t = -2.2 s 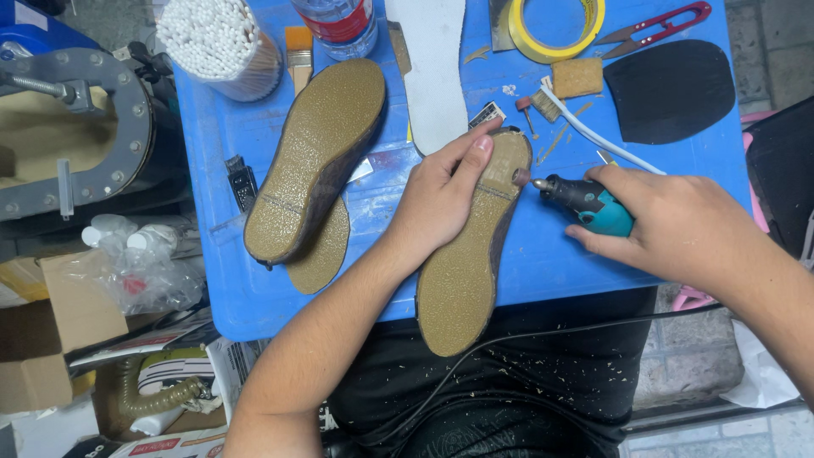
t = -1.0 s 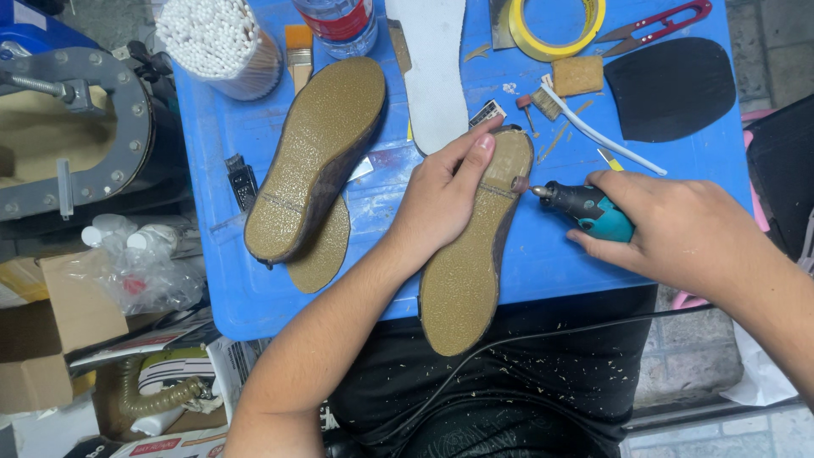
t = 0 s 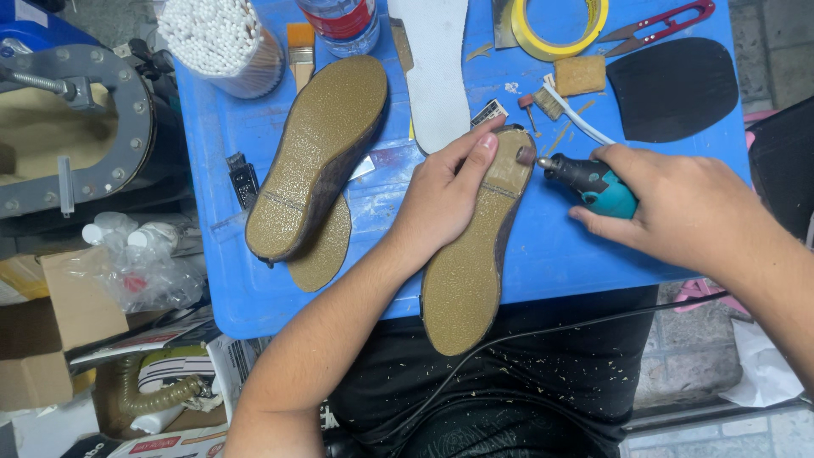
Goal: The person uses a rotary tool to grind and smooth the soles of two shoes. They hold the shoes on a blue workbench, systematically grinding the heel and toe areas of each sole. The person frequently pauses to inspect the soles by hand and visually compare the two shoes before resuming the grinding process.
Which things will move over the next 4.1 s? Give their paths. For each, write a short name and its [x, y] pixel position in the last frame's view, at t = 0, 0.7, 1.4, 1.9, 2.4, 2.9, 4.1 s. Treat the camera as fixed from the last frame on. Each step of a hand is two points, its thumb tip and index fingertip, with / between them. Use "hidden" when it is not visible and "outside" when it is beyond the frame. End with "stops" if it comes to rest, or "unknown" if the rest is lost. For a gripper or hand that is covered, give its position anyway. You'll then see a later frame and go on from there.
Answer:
teal and black rotary tool: [613, 191] [606, 212] [609, 209] [607, 211] [605, 207] [607, 197] [617, 178]
right hand: [576, 222]/[598, 167] [566, 240]/[587, 180] [570, 236]/[594, 180] [571, 237]/[593, 178] [567, 235]/[591, 180] [575, 225]/[595, 167] [581, 208]/[607, 153]

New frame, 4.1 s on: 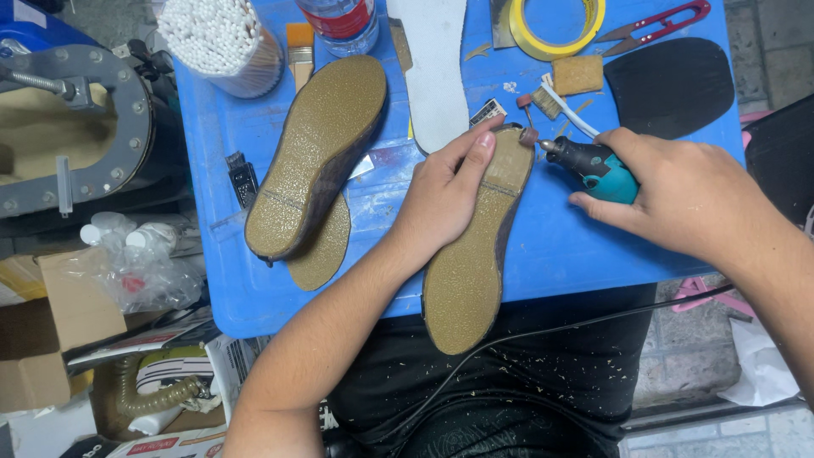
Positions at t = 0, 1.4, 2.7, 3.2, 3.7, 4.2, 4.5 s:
teal and black rotary tool: [614, 176] [601, 203] [606, 217] [602, 212] [605, 211] [611, 168] [609, 170]
right hand: [578, 206]/[604, 151] [566, 229]/[588, 173] [571, 242]/[593, 185] [563, 239]/[589, 183] [566, 237]/[594, 181] [579, 198]/[604, 142] [576, 200]/[600, 143]

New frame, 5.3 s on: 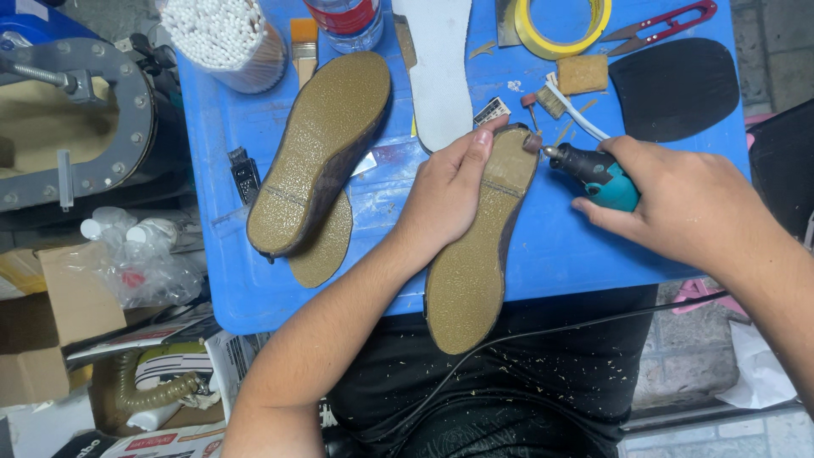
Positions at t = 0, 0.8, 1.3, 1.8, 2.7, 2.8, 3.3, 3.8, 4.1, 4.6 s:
teal and black rotary tool: [616, 182] [607, 200] [602, 212] [606, 211] [611, 195] [608, 210] [608, 210] [608, 206] [608, 180] [604, 190]
right hand: [581, 214]/[608, 162] [573, 226]/[599, 173] [568, 236]/[594, 185] [572, 236]/[597, 184] [577, 229]/[602, 176] [575, 229]/[599, 176] [576, 234]/[600, 180] [574, 231]/[597, 175] [579, 208]/[606, 153] [573, 220]/[601, 170]

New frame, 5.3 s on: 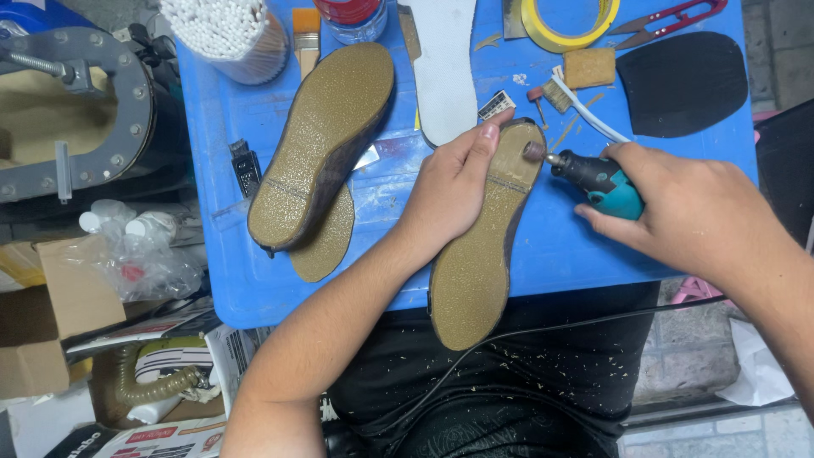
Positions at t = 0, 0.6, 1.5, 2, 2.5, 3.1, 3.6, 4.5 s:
brown patterned shoe with tan sole: [486, 234] [485, 234] [486, 234] [468, 225] [454, 205] [466, 210] [466, 210] [453, 218]
teal and black rotary tool: [618, 191] [613, 206] [618, 205] [680, 188] [653, 221] [655, 172] [665, 177] [664, 93]
left hand: [491, 128]/[509, 118] [491, 129]/[509, 117] [492, 130]/[510, 116] [494, 243]/[505, 155] [497, 241]/[514, 137] [651, 299]/[611, 237] [636, 302]/[635, 261] [519, 256]/[516, 151]
right hand: [584, 219]/[612, 164] [572, 232]/[602, 179] [583, 232]/[609, 174] [633, 218]/[670, 157] [619, 246]/[636, 186] [689, 109]/[639, 111] [645, 161]/[659, 131] [635, 110]/[684, 62]

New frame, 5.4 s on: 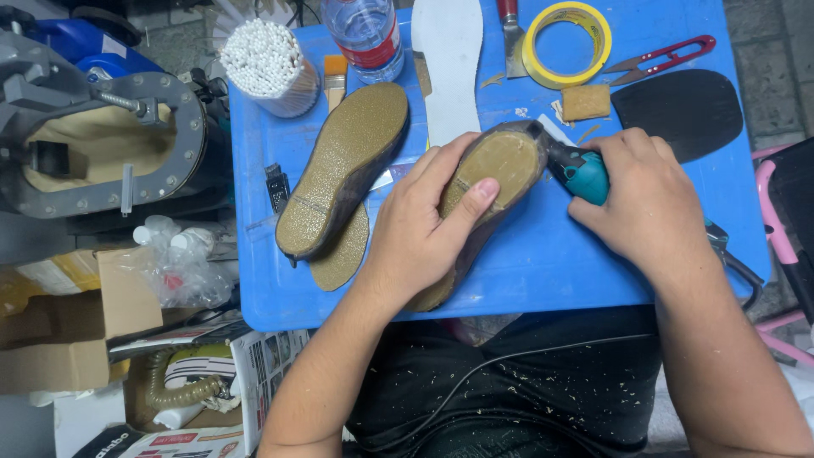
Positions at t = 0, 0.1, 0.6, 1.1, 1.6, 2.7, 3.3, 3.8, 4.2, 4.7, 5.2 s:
brown patterned shoe with tan sole: [468, 210] [468, 205] [483, 205] [502, 188] [506, 202] [494, 195] [557, 159] [499, 206] [498, 212] stops
tan rubber sole piece: [340, 247] [340, 247] [340, 247] [340, 247] [340, 247] [340, 247] [340, 247] [340, 247] [345, 249] [339, 316] [489, 84]
left hand: [493, 186]/[479, 139] [481, 171]/[469, 133] [451, 148]/[455, 149] [497, 86]/[493, 63] [424, 86]/[438, 98] [495, 130]/[478, 84] [399, 174]/[385, 155] [371, 273]/[325, 273] [369, 272]/[317, 273] [325, 324]/[298, 296] [468, 118]/[440, 35]
right hand: [576, 205]/[590, 149] [578, 205]/[591, 147] [538, 155]/[543, 104] [520, 142]/[525, 73] [504, 198]/[516, 93] [495, 183]/[506, 90] [582, 127]/[582, 53] [502, 179]/[488, 96] [498, 179]/[480, 106] [498, 179]/[467, 112] [530, 138]/[488, 105]

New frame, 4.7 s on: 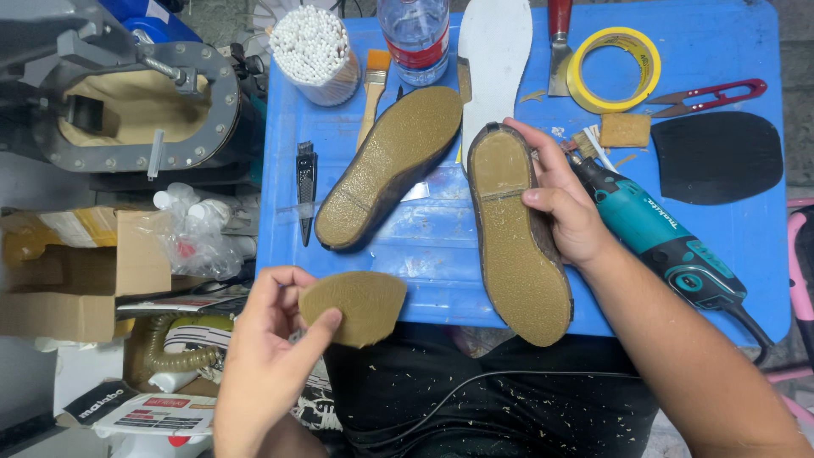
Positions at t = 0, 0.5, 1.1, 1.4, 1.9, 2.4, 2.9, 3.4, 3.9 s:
brown patterned shoe with tan sole: [516, 232] [520, 232] [519, 231] [521, 233] [535, 219] [541, 217] [546, 226] [549, 219] [546, 212]
tan rubber sole piece: [352, 308] [536, 99] [510, 118] [505, 117] [498, 106] [494, 112] [489, 125] [497, 121] [504, 114]
left hand: [338, 314]/[316, 283] [509, 132]/[493, 46] [483, 161]/[486, 120] [496, 179]/[485, 134] [497, 177]/[487, 144] [505, 169]/[495, 153] [513, 187]/[507, 115] [514, 173]/[500, 144] [510, 177]/[501, 156]
right hand: [528, 196]/[505, 124] [567, 159]/[527, 120] [543, 170]/[525, 125] [540, 164]/[524, 125] [543, 177]/[541, 111] [554, 194]/[549, 108] [557, 182]/[537, 118] [554, 185]/[560, 100] [553, 196]/[589, 95]

